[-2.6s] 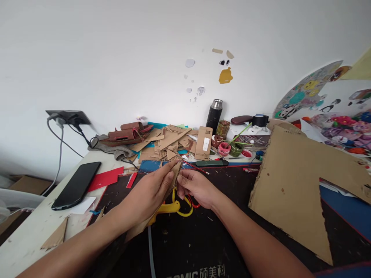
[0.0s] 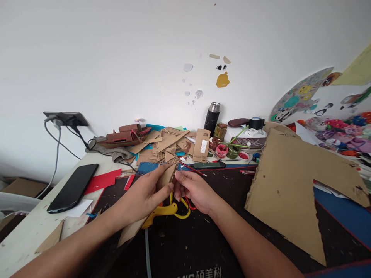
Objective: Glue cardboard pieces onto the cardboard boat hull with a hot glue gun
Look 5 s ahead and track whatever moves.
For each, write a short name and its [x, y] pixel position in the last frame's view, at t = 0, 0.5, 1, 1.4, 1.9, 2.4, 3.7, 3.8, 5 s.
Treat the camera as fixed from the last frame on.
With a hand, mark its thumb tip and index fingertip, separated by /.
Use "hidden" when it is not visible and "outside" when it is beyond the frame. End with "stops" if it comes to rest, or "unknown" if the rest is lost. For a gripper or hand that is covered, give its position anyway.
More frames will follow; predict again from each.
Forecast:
left hand: [173, 182]/[176, 173] [173, 184]/[173, 180] [173, 185]/[174, 181] [174, 185]/[178, 174] [174, 182]/[175, 179] [173, 179]/[174, 170] stops

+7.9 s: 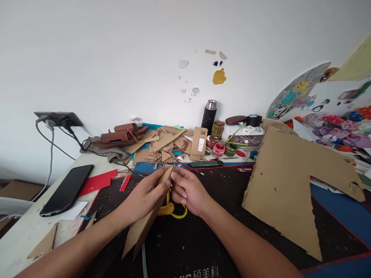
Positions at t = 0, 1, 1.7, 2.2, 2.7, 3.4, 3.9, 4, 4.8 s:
left hand: [172, 179]/[176, 169] [170, 179]/[171, 167] [166, 176]/[169, 167] [163, 173]/[168, 166] [167, 167]/[170, 157] [167, 172]/[169, 164] [168, 176]/[171, 166] [168, 176]/[169, 167] [170, 179]/[173, 166]
right hand: [170, 173]/[171, 177] [171, 172]/[173, 179] [170, 172]/[171, 178] [171, 170]/[172, 178] [168, 173]/[169, 178] [167, 176]/[169, 179] [165, 178]/[168, 181] stops

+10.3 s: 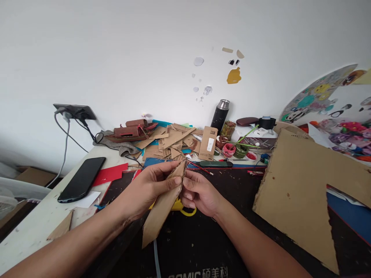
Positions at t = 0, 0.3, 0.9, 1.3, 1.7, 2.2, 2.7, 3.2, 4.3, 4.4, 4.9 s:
left hand: [186, 179]/[190, 167] [186, 178]/[190, 166] [186, 178]/[189, 165] [186, 178]/[190, 165] [185, 178]/[190, 166] [185, 180]/[191, 163] [184, 179]/[190, 160] [183, 180]/[190, 162] [187, 182]/[196, 169] stops

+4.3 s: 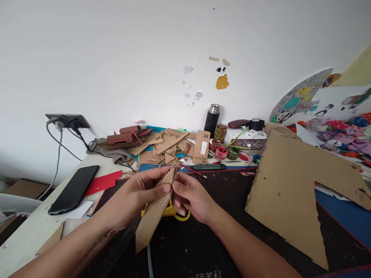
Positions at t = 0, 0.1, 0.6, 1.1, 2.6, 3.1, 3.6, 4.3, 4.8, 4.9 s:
left hand: [176, 186]/[186, 173] [176, 187]/[186, 174] [177, 188]/[186, 174] [177, 189]/[186, 172] [178, 188]/[187, 172] [178, 186]/[187, 170] [175, 188]/[181, 169] [177, 189]/[183, 170] [177, 201]/[181, 174] [177, 202]/[181, 174]
right hand: [172, 182]/[171, 187] [172, 183]/[171, 187] [172, 183]/[170, 188] [172, 183]/[170, 189] [172, 182]/[171, 189] [173, 182]/[171, 187] [172, 184]/[167, 181] [174, 187]/[162, 168] [177, 198]/[159, 167] [178, 196]/[160, 167]

